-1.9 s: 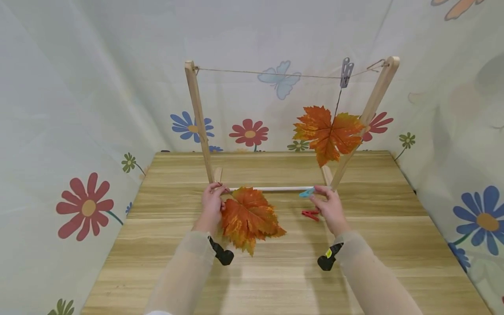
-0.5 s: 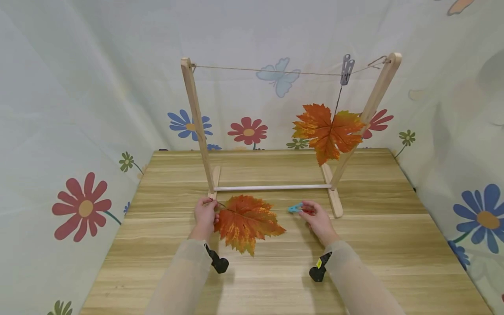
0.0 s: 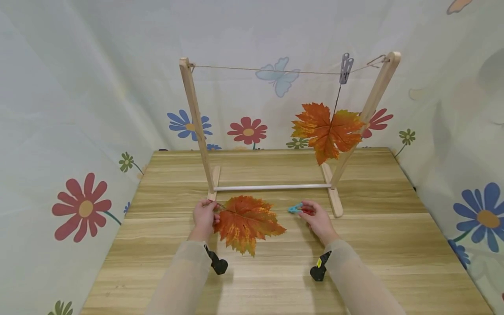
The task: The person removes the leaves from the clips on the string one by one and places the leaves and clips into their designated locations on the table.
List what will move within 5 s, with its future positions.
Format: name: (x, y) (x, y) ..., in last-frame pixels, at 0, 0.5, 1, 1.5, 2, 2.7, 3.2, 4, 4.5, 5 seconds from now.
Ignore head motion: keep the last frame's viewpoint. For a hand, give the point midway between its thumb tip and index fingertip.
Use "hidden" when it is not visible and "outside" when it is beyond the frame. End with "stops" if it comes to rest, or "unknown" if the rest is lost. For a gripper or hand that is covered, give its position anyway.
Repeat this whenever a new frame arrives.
left hand: (209, 200) (209, 201) (209, 201) (209, 201) (209, 201) (208, 199) (212, 190) (224, 179) (227, 163) (227, 153)
right hand: (292, 206) (295, 206) (299, 206) (298, 208) (299, 209) (303, 206) (309, 196) (311, 184) (311, 174) (312, 168)

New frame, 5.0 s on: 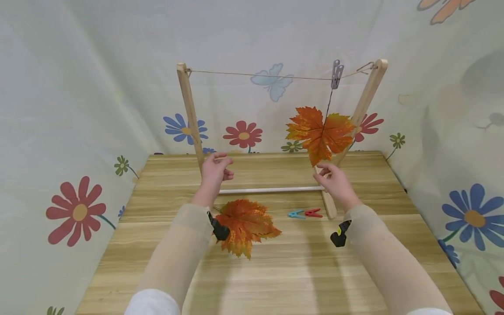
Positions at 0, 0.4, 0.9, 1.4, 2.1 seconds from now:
left hand: (223, 156) (227, 147) (235, 133) (245, 124) (263, 112)
right hand: (306, 170) (306, 164) (308, 151) (314, 135) (325, 111)

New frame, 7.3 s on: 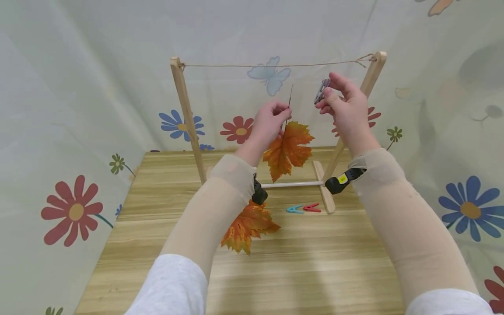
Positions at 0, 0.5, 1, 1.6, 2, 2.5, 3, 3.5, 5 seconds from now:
orange maple leaf: (287, 150) (283, 153) (274, 163) (264, 173) (255, 180) (248, 189) (242, 201) (239, 210) (235, 221)
gray clothespin: (322, 91) (319, 113) (315, 133) (311, 154) (305, 166) (299, 175) (295, 185) (288, 195) (282, 208)
left hand: (283, 112) (278, 118) (267, 128) (252, 139) (240, 146) (232, 155) (224, 164) (217, 173) (199, 198)
right hand: (318, 83) (311, 109) (307, 129) (303, 147) (298, 160) (293, 170) (288, 180) (282, 191) (279, 205)

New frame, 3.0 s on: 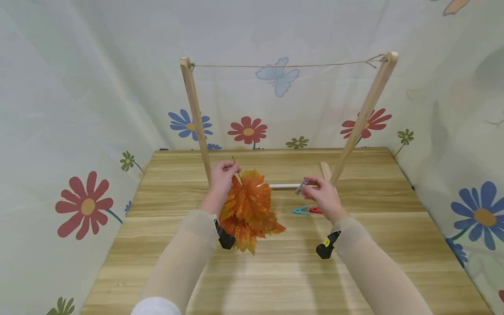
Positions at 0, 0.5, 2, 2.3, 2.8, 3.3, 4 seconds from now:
orange maple leaf: (248, 200) (244, 209) (240, 221) stops
gray clothespin: (302, 186) (294, 196) (288, 209) stops
left hand: (231, 164) (224, 172) (206, 197) (205, 199) (205, 200) (204, 202) (201, 197)
right hand: (295, 181) (289, 192) (285, 206) (286, 207) (286, 210) (286, 210) (293, 204)

